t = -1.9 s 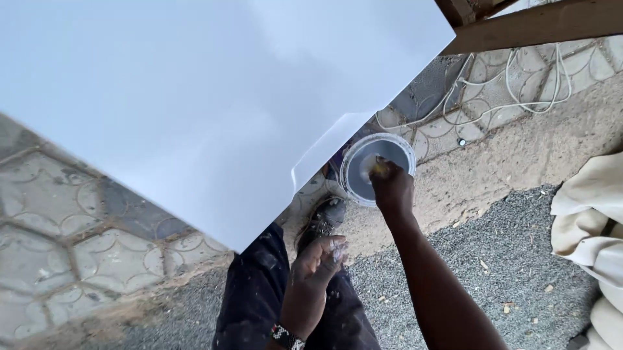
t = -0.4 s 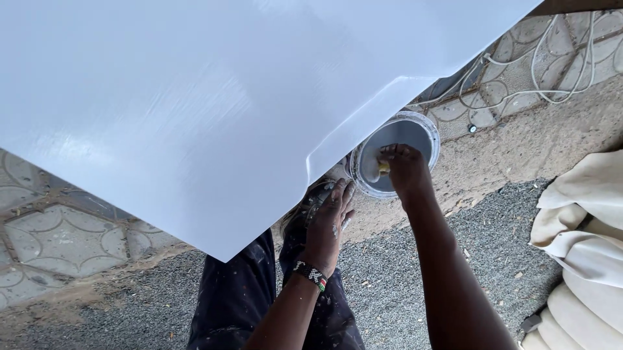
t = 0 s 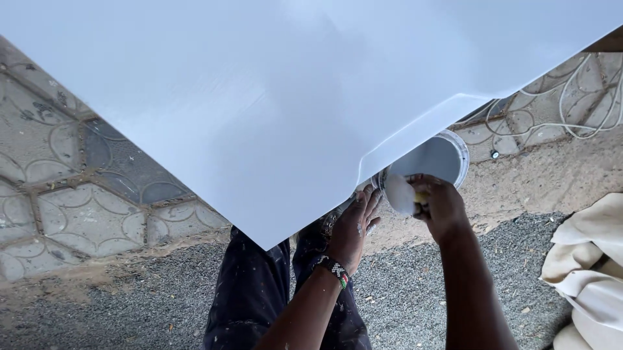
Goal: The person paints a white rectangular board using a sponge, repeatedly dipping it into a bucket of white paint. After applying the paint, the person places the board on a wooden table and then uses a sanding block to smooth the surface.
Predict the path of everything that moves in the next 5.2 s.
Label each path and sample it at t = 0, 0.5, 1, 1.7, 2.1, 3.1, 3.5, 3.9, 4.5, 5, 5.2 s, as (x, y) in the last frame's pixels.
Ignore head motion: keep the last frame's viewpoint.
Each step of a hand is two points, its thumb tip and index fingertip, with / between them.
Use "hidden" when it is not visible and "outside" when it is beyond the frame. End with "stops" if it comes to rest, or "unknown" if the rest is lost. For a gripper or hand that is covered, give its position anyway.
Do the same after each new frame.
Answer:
paint-soaked yellow sponge: (407, 195) (391, 198) (411, 137) outside (362, 155) (354, 224) outside (379, 193) (263, 265) (521, 134) (484, 145)
left hand: (359, 192)/(371, 186) (276, 269)/(282, 295) (56, 325)/outside (215, 286)/(246, 321) (243, 254)/(271, 299) (173, 266)/(214, 319) (315, 288)/(321, 346) (314, 282)/(321, 331) (304, 340)/outside (338, 333)/outside (334, 332)/outside
right hand: (423, 184)/(416, 177) (374, 197)/(397, 176) (394, 144)/(410, 148) outside (395, 170)/(377, 135) (360, 225)/(348, 229) outside (400, 190)/(390, 185) (283, 258)/(268, 259) (531, 142)/(535, 143) (485, 146)/(493, 139)

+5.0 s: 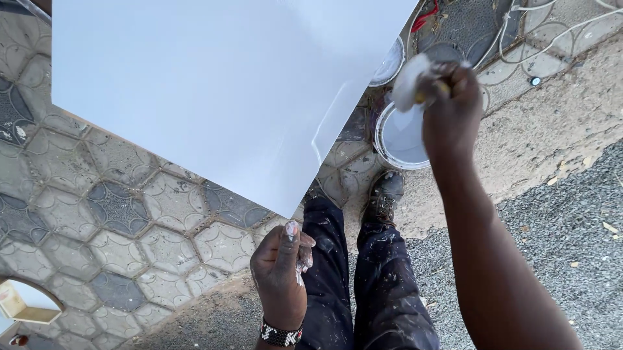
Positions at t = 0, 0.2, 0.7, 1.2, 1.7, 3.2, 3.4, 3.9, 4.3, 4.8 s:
paint-soaked yellow sponge: (414, 86) (378, 107) (362, 188) (297, 254) (404, 161) (214, 240) (189, 224) (193, 191) (183, 185) (173, 278)
square white board with handle notch: (224, 73) (224, 73) (224, 73) (224, 73) (224, 73) (225, 36) (215, 33) (255, 40) (255, 42) (273, 58)
left hand: (292, 228)/(312, 249) (291, 229)/(312, 249) (271, 228)/(295, 248) (239, 238)/(262, 258) (232, 252)/(259, 269) outside outside outside outside outside
right hand: (423, 87)/(428, 86) (378, 107)/(382, 100) (371, 185)/(369, 178) (308, 243)/(300, 245) (412, 169)/(400, 157) (210, 220)/(202, 202) (202, 203)/(194, 187) (202, 175)/(197, 162) (191, 170)/(192, 164) (191, 266)/(195, 250)

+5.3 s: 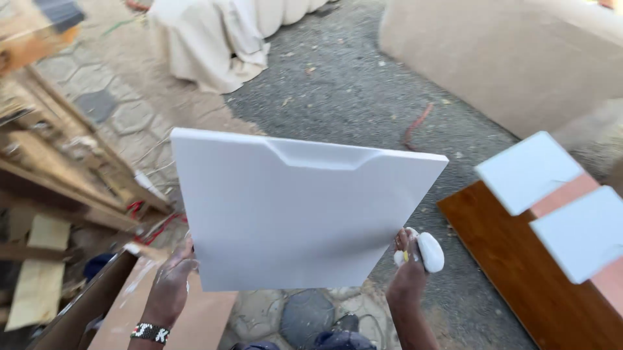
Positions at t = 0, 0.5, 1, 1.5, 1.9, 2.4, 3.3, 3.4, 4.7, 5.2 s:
paint-soaked yellow sponge: (422, 253) outside outside outside outside outside outside outside outside outside
square white board with handle notch: (302, 209) (468, 211) (528, 195) outside outside outside outside outside outside outside
left hand: (194, 264)/(200, 231) (362, 212)/(364, 193) (449, 147)/(446, 140) (571, 163)/(591, 147) outside outside outside outside outside outside
right hand: (412, 239)/(409, 232) outside/(620, 279) outside outside outside outside outside outside outside outside

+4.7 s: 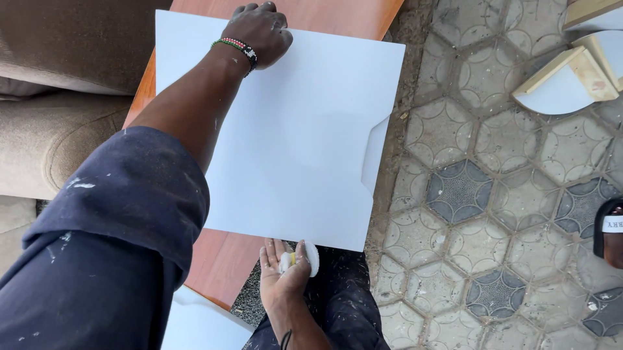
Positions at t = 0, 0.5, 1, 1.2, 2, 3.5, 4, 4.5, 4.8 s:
paint-soaked yellow sponge: (302, 260) (287, 270) (418, 217) (405, 184) (370, 202) outside outside outside outside
left hand: (282, 33)/(281, 36) (293, 55)/(294, 46) (381, 253)/(382, 249) (401, 256)/(399, 253) (385, 218)/(374, 207) outside outside outside outside
right hand: (304, 243)/(282, 234) (283, 253)/(271, 251) (426, 210)/(412, 207) (408, 178)/(401, 173) (361, 197)/(347, 191) outside/(386, 348) outside outside outside

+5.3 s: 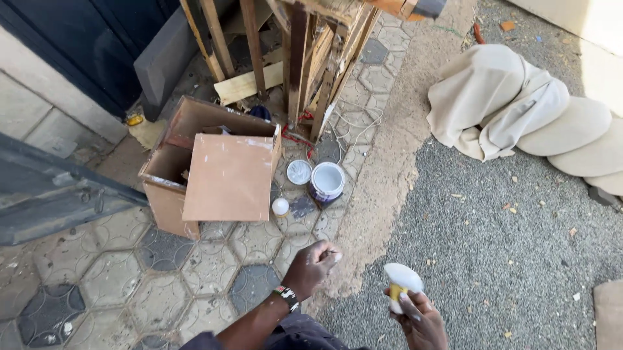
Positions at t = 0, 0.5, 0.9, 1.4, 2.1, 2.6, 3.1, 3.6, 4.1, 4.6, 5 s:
paint-soaked yellow sponge: (402, 284) (385, 161) (409, 89) (432, 2) outside outside outside outside outside outside hidden
square white board with handle notch: hidden outside outside outside outside outside outside outside outside outside (323, 77)
left hand: (338, 256)/(338, 261) (332, 170)/(334, 172) (375, 114)/(375, 123) (422, 0)/(423, 1) outside outside outside outside outside outside (380, 98)/(380, 94)
right hand: (403, 297)/(398, 284) (395, 173)/(390, 168) (420, 93)/(416, 87) outside outside outside outside outside outside outside (393, 28)/(381, 32)

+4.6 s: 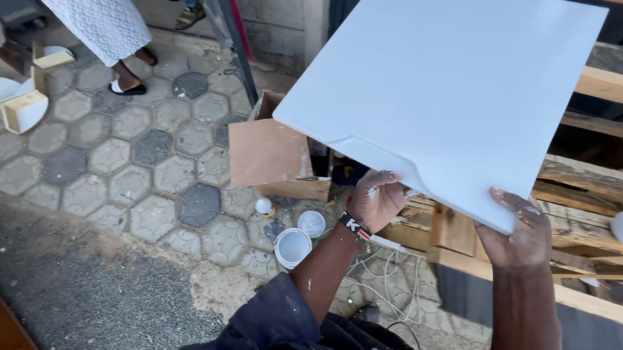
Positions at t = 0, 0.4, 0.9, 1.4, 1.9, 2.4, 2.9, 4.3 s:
square white board with handle notch: (448, 97) (250, 151) (177, 207) (112, 190) (137, 196) (188, 214) (187, 221) (189, 224)
left hand: (400, 180)/(396, 176) (225, 205)/(226, 202) (184, 238)/(194, 232) (147, 229)/(145, 212) (151, 215)/(149, 217) (197, 240)/(197, 238) (189, 238)/(177, 242) (246, 227)/(247, 232)
right hand: (493, 194)/(495, 170) (305, 198)/(304, 188) (235, 225)/(235, 220) (164, 215)/(163, 218) (173, 233)/(187, 239) (209, 257)/(222, 263) (222, 258)/(230, 260) (274, 242)/(279, 242)

